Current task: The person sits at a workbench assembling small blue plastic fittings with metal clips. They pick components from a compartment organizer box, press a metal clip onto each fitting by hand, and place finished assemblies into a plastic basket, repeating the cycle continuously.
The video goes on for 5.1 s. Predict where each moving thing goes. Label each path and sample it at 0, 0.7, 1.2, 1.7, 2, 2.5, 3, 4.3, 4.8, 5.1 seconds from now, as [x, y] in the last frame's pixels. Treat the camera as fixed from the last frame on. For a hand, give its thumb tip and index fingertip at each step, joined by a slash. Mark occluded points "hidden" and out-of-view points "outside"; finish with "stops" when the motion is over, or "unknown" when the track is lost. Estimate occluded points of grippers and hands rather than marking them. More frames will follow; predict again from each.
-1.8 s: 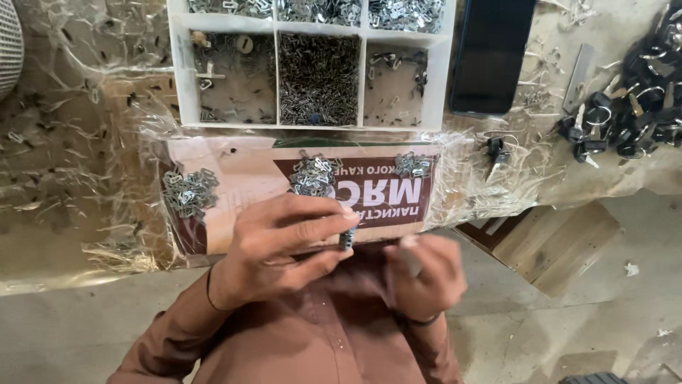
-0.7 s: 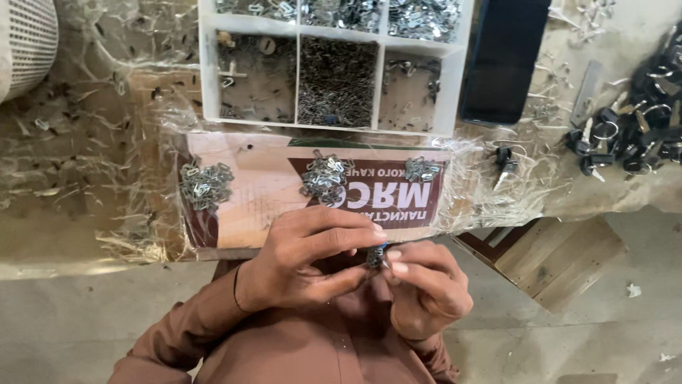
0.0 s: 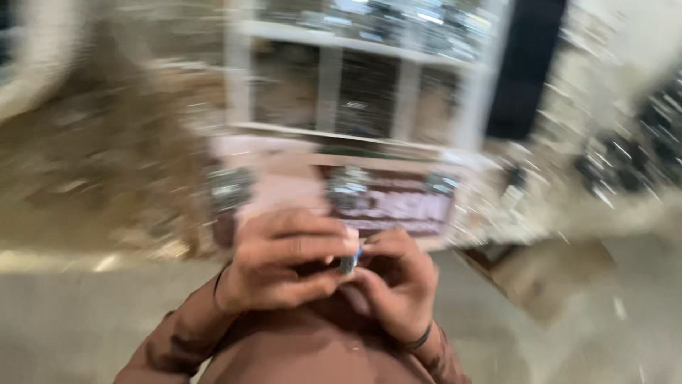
grey lock cylinder with blue cap: [350, 259] [250, 231] [311, 264] [368, 267] [373, 261] [377, 261] [389, 263] [297, 220] [363, 266] [374, 274]
left hand: [337, 269]/[346, 245] [256, 241]/[237, 216] [314, 273]/[308, 246] [360, 275]/[368, 252] [363, 269]/[373, 243] [367, 274]/[375, 241] [378, 274]/[390, 245] [298, 233]/[282, 200] [357, 273]/[362, 247] [359, 287]/[373, 255]
right hand: [350, 269]/[366, 244] [301, 251]/[311, 225] [364, 276]/[367, 263] [413, 245]/[418, 240] [404, 259]/[407, 265] [385, 263]/[391, 262] [397, 263]/[401, 260] [346, 246]/[380, 205] [377, 276]/[382, 275] [372, 283]/[384, 274]

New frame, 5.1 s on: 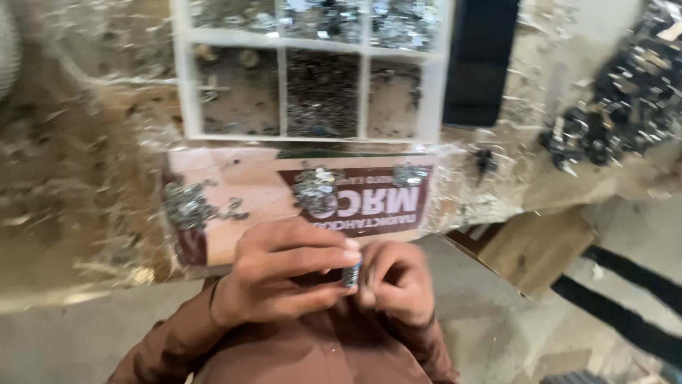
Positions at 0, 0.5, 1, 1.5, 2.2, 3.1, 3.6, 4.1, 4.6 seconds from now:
grey lock cylinder with blue cap: [351, 273] [346, 264] [349, 267] [294, 265] [276, 261] [326, 256] [361, 240] [381, 236] [350, 230]
black-headed keys on ring: [484, 162] [484, 162] [484, 162] [484, 162] [484, 162] [484, 162] [484, 162] [418, 246] [373, 227]
left hand: [338, 288]/[346, 255] [337, 274]/[342, 246] [338, 278]/[346, 250] [297, 276]/[291, 249] [275, 270]/[267, 245] [315, 269]/[319, 240] [346, 252]/[363, 229] [368, 243]/[378, 221] [338, 249]/[338, 229]
right hand: [354, 281]/[365, 271] [357, 266]/[367, 261] [362, 267]/[373, 265] [325, 262]/[339, 229] [323, 266]/[321, 259] [349, 255]/[367, 239] [472, 190]/[503, 178] [416, 242]/[431, 226] [362, 236]/[367, 218]

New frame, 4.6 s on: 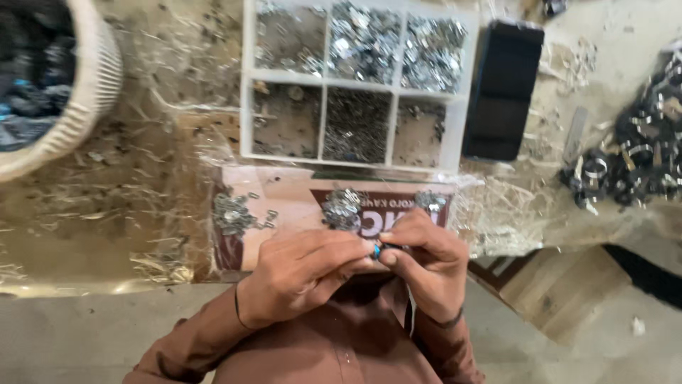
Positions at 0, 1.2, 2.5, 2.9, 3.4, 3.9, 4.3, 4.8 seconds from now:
pair of black-headed keys: hidden [617, 155] [513, 221] [509, 218] [508, 217] [515, 207] [505, 195] [505, 195]
left hand: [361, 266]/[362, 248] [321, 212]/[311, 191] [288, 219]/[275, 178] [220, 221]/[174, 166] [310, 255]/[251, 180] [254, 197]/[207, 131] [94, 67]/outside [115, 95]/outside
right hand: [383, 257]/[389, 241] [595, 145]/[612, 143] [505, 193]/[508, 186] [504, 192]/[508, 184] [501, 192]/[505, 182] [502, 186]/[509, 181] [540, 201]/[538, 193] [506, 208]/[506, 198]

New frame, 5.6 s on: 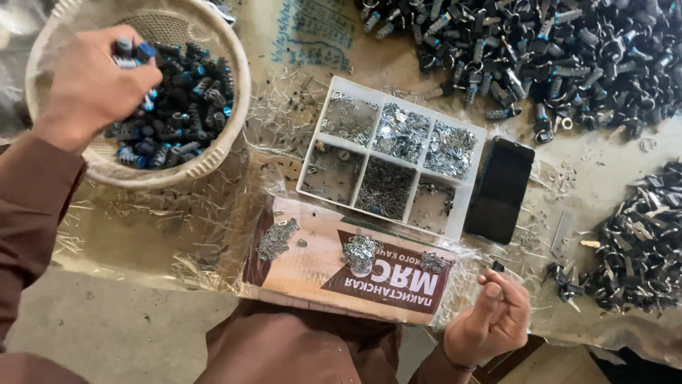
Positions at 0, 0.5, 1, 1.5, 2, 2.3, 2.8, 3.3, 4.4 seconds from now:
handful of blue-capped lock cylinders: [134, 58] [339, 153] [347, 169] [337, 174] stops
grey lock cylinder with blue cap: hidden hidden [383, 188] [383, 188] [389, 176] [385, 180] [378, 187] [370, 195] [400, 216]
left hand: [152, 66]/[145, 65] [340, 163]/[346, 146] [343, 198]/[347, 173] [331, 111]/[339, 106] [347, 161]/[350, 137] [304, 109]/[315, 93] [311, 146]/[318, 129] [368, 223]/[376, 181] [388, 233]/[401, 200]
right hand: [496, 283]/[497, 278] [486, 282]/[486, 276] [486, 287]/[487, 281] [413, 227]/[427, 209] [384, 186]/[393, 168] [368, 133]/[370, 119] [364, 120]/[363, 113] [387, 207]/[387, 190] [391, 227]/[404, 199]

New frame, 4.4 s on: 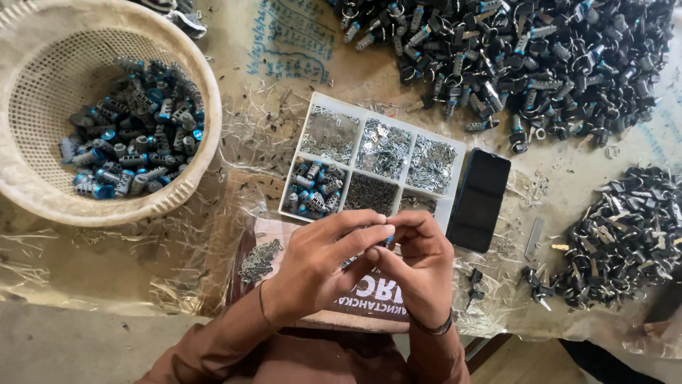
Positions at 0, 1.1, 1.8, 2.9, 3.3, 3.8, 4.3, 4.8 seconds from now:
grey lock cylinder with blue cap: [385, 238] [360, 209] [358, 207] [364, 206] [357, 202] [359, 206] [365, 209] [366, 210]
left hand: [374, 257]/[387, 228] [362, 222]/[365, 186] [365, 219]/[361, 185] [360, 219]/[366, 188] [357, 216]/[359, 182] [358, 220]/[361, 184] [351, 219]/[365, 189] [356, 221]/[365, 193]
right hand: [376, 248]/[388, 219] [372, 197]/[374, 188] [380, 204]/[381, 201] [376, 200]/[383, 195] [378, 193]/[379, 184] [375, 207]/[376, 202] [372, 213]/[375, 205] [374, 219]/[374, 216]

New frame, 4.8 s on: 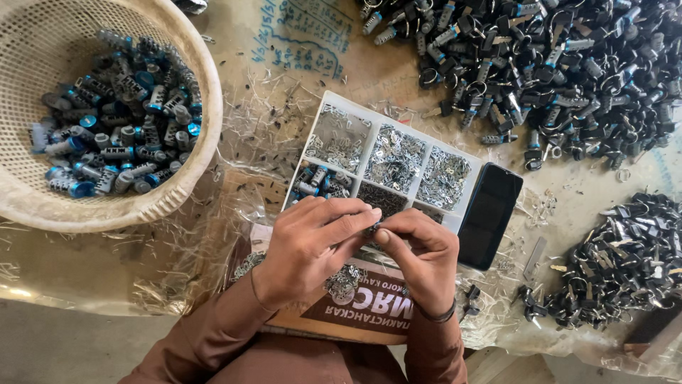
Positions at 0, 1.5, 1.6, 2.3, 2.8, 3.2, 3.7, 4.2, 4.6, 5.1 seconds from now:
grey lock cylinder with blue cap: [373, 228] [364, 224] [361, 224] [359, 228] [362, 234] [363, 235] [369, 234] [368, 227] [371, 226] hidden
right hand: [379, 235]/[379, 231] [372, 215]/[376, 205] [379, 205]/[385, 197] [386, 215]/[393, 212] [380, 231]/[377, 228] [382, 235]/[378, 229] [392, 237]/[388, 230] [389, 228]/[392, 219] [381, 228]/[386, 222] [373, 223]/[379, 219]

